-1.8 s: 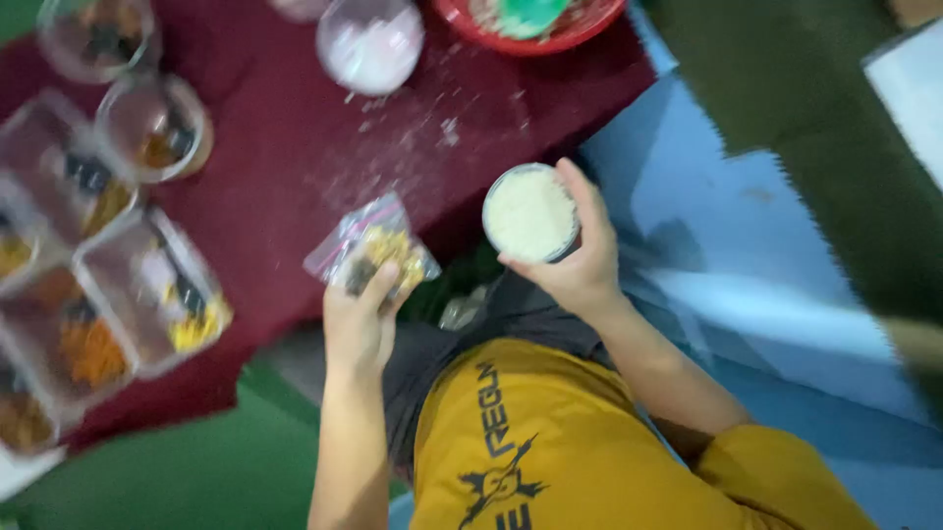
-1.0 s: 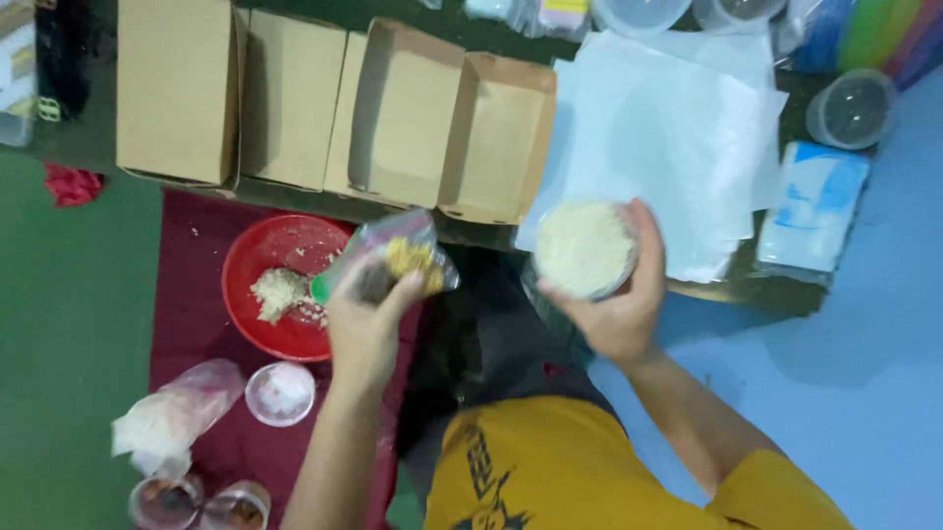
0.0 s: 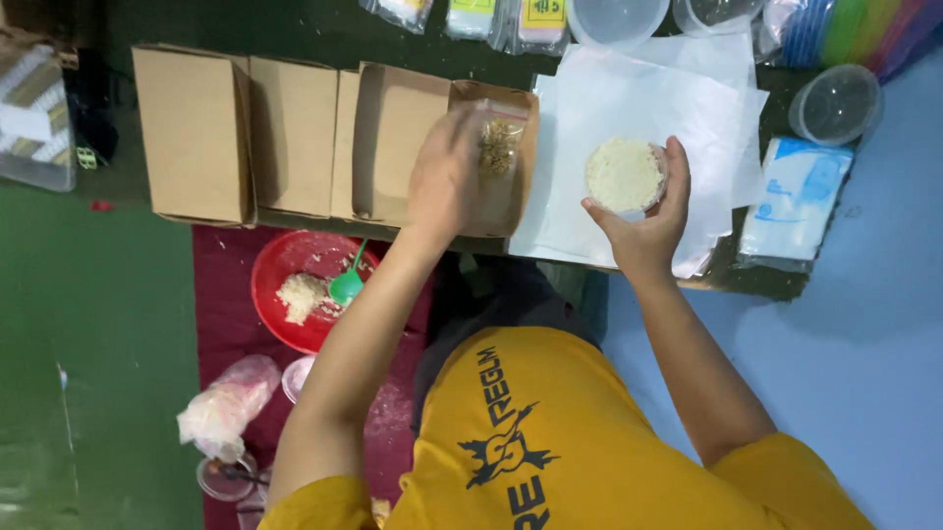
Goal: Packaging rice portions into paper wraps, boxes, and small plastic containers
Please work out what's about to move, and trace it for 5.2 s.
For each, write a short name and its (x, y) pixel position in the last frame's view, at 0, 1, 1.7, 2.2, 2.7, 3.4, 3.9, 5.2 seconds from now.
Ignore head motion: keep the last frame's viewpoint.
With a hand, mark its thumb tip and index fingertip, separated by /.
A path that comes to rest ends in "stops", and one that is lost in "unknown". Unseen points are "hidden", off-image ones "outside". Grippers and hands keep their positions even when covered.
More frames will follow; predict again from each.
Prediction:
clear plastic cup: (628, 177) (711, 228) (687, 228) (752, 201) (700, 191) (678, 167) (630, 163) (626, 160)
round rice portion: (623, 175) (759, 282) (724, 244) (815, 224) (762, 200) (716, 173) (670, 178) (673, 173)
left hand: (466, 157)/(484, 106) (792, 431)/(805, 392) (713, 354)/(737, 333) (766, 342)/(794, 334) (597, 260)/(613, 216) (590, 255)/(592, 220) (587, 257)/(595, 220) (613, 201)/(622, 130)
right hand: (586, 203)/(672, 143) (661, 250)/(768, 202) (636, 243)/(747, 208) (695, 222)/(831, 173) (657, 221)/(740, 168) (709, 173)/(709, 140) (600, 184)/(634, 135) (602, 207)/(630, 154)

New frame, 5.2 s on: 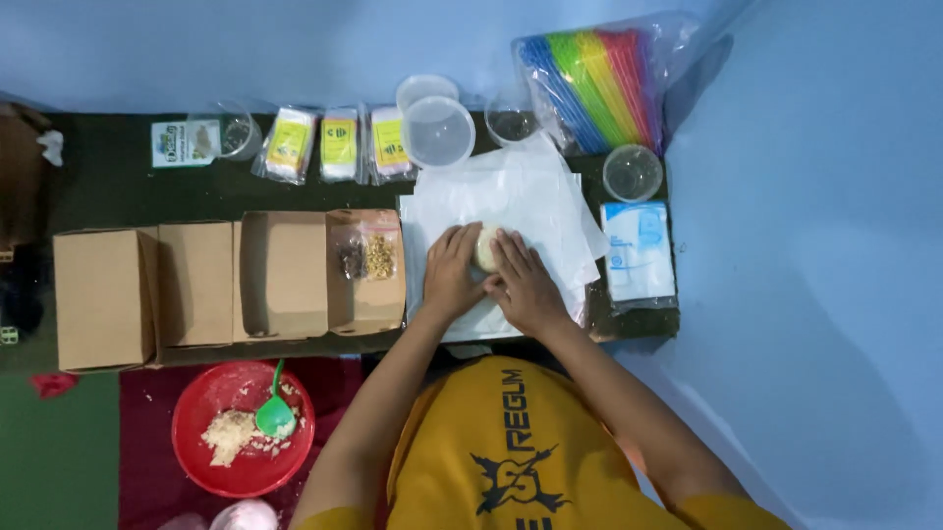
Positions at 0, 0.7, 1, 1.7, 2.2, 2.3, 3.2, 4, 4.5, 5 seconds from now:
clear plastic cup: (491, 247) (486, 248) (489, 248) (493, 251) (491, 241) (492, 238) (606, 272) (664, 241) stops
left hand: (493, 283)/(479, 226) (495, 285)/(477, 225) (497, 281)/(477, 225) (497, 280)/(480, 225) (484, 249)/(468, 220) (483, 250)/(467, 221) (492, 288)/(486, 259) (471, 320)/(468, 318) (467, 301)/(468, 298) (462, 249)/(461, 250)
right hand: (482, 289)/(491, 242) (485, 280)/(490, 237) (489, 270)/(496, 232) (493, 253)/(501, 231) (494, 254)/(503, 238) (494, 254)/(504, 238) (585, 266)/(586, 259) (506, 326)/(513, 303) (507, 312)/(506, 304) (527, 244)/(527, 240)

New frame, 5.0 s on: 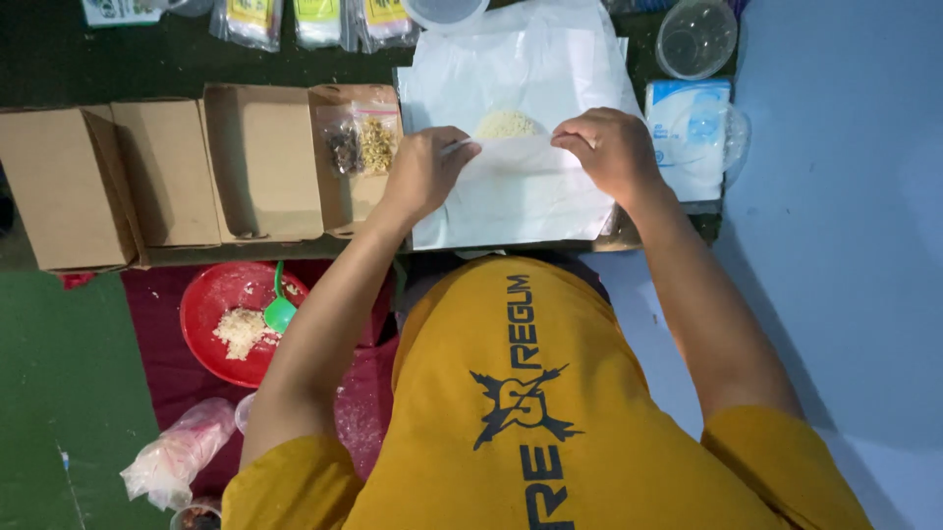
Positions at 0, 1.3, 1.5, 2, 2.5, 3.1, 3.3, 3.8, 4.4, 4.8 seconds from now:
white paper wrapper: (513, 118) (516, 113) (518, 108) (516, 123) (508, 143) (500, 149) (502, 153) (500, 157) (511, 154) (518, 159)
left hand: (476, 146)/(475, 148) (494, 46)/(496, 46) (504, 69)/(505, 77) (495, 151)/(504, 140) (477, 155)/(480, 154) (465, 142)/(465, 147) (472, 156)/(468, 161) (487, 152)/(483, 147) (508, 132)/(507, 105) (512, 151)/(510, 111)
right hand: (555, 140)/(555, 135) (509, 182)/(506, 147) (503, 183)/(518, 167) (535, 132)/(529, 122) (539, 152)/(539, 150) (531, 155)/(527, 122) (525, 155)/(530, 139) (514, 167)/(509, 138) (516, 182)/(537, 173) (516, 182)/(536, 174)

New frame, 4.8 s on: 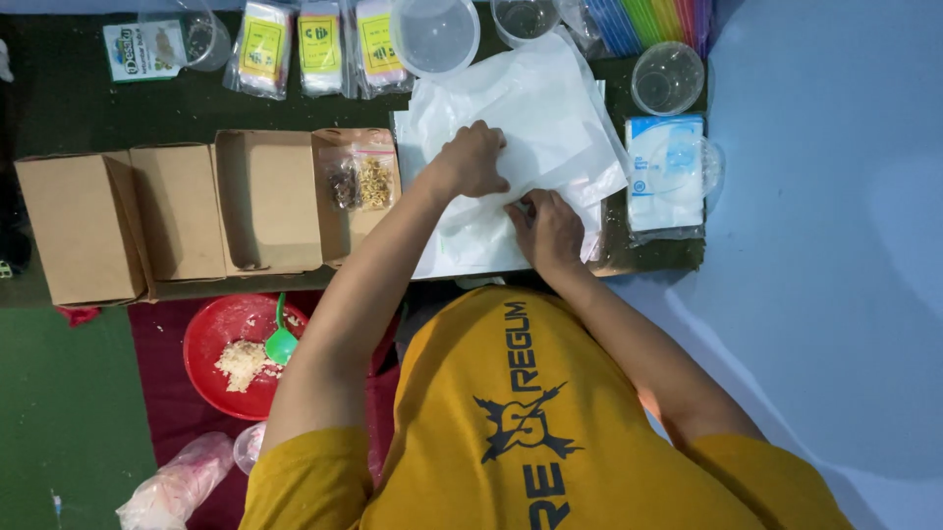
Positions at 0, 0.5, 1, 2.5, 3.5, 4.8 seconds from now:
white paper wrapper: (508, 191) (512, 190) (480, 194) (487, 193) (497, 218) (491, 193)
left hand: (501, 184)/(498, 147) (513, 204)/(493, 157) (500, 206)/(464, 173) (494, 139)/(472, 115) (470, 155)/(491, 143) (501, 185)/(488, 180)
right hand: (506, 212)/(525, 205) (511, 207)/(527, 200) (496, 202)/(493, 186) (487, 189)/(497, 189) (513, 208)/(498, 188) (502, 159)/(509, 155)

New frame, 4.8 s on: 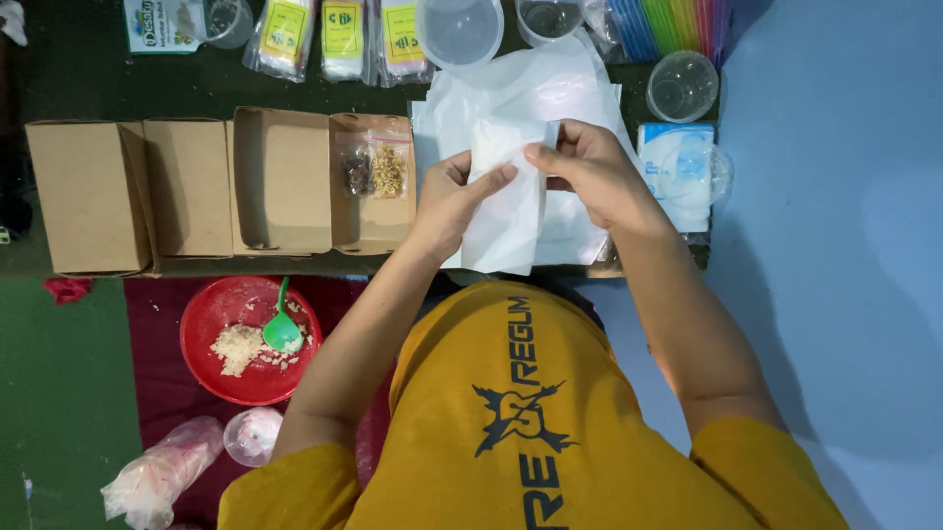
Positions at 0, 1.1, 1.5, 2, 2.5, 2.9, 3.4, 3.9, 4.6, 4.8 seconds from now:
white paper wrapper: (510, 180) (525, 154) (529, 143) (525, 141) (516, 167) (509, 178) (509, 193) (536, 170) (560, 165) (533, 175)
left hand: (521, 171)/(507, 166) (523, 231)/(508, 211) (502, 194)/(455, 208) (462, 155)/(507, 176) (510, 156)/(504, 157) (506, 167)/(481, 140) (512, 193)/(494, 159) (521, 209)/(493, 180) (470, 251)/(465, 249) (476, 266)/(468, 244)
right hand: (524, 145)/(529, 143) (561, 120)/(557, 111) (559, 123)/(559, 110) (550, 128)/(549, 120) (529, 155)/(533, 153) (516, 181)/(525, 177) (516, 200)/(522, 167) (554, 174)/(563, 144) (568, 163)/(583, 132) (538, 180)/(552, 143)

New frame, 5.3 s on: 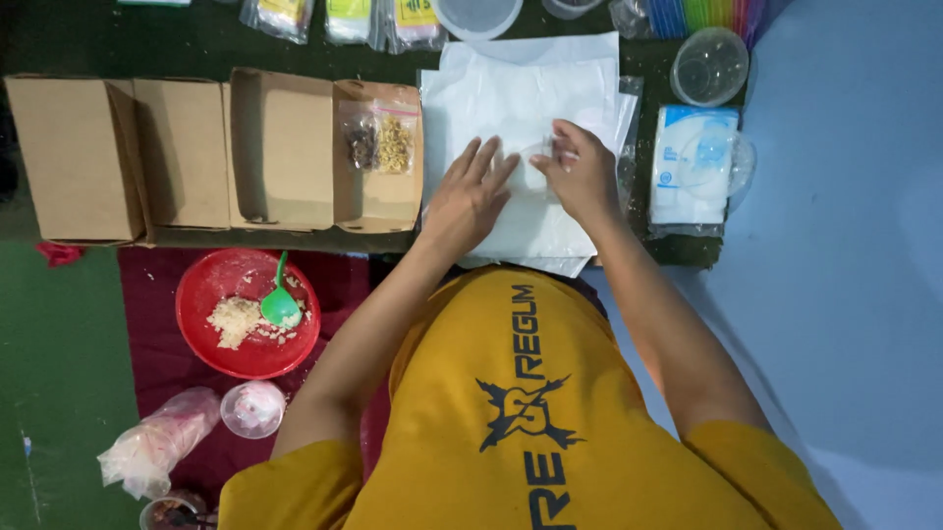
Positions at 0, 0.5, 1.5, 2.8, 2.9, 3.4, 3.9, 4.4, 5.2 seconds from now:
small zip bag of toppings: (380, 141) (380, 141) (380, 141) (380, 141) (380, 141) (416, 133) (483, 106) (483, 106) (496, 108)
white paper wrapper: (526, 159) (521, 166) (533, 139) (366, 141) (348, 144) (331, 147) (478, 148) (481, 156) (481, 167)
open brown cardboard box: (329, 152) (329, 152) (329, 152) (324, 152) (325, 151) (368, 142) (438, 125) (440, 118) (438, 133)
left hand: (507, 192)/(517, 157) (508, 175)/(488, 150) (529, 145)/(516, 132) (363, 144)/(342, 137) (339, 147)/(321, 142) (326, 154)/(297, 140) (487, 146)/(454, 132) (476, 162)/(452, 164) (485, 81)/(477, 84)
right hand: (532, 159)/(555, 123) (528, 156)/(545, 145) (548, 152)/(564, 118) (429, 180)/(440, 165) (414, 182)/(425, 171) (465, 179)/(462, 163) (519, 162)/(522, 144) (523, 170)/(522, 148) (521, 176)/(525, 151)

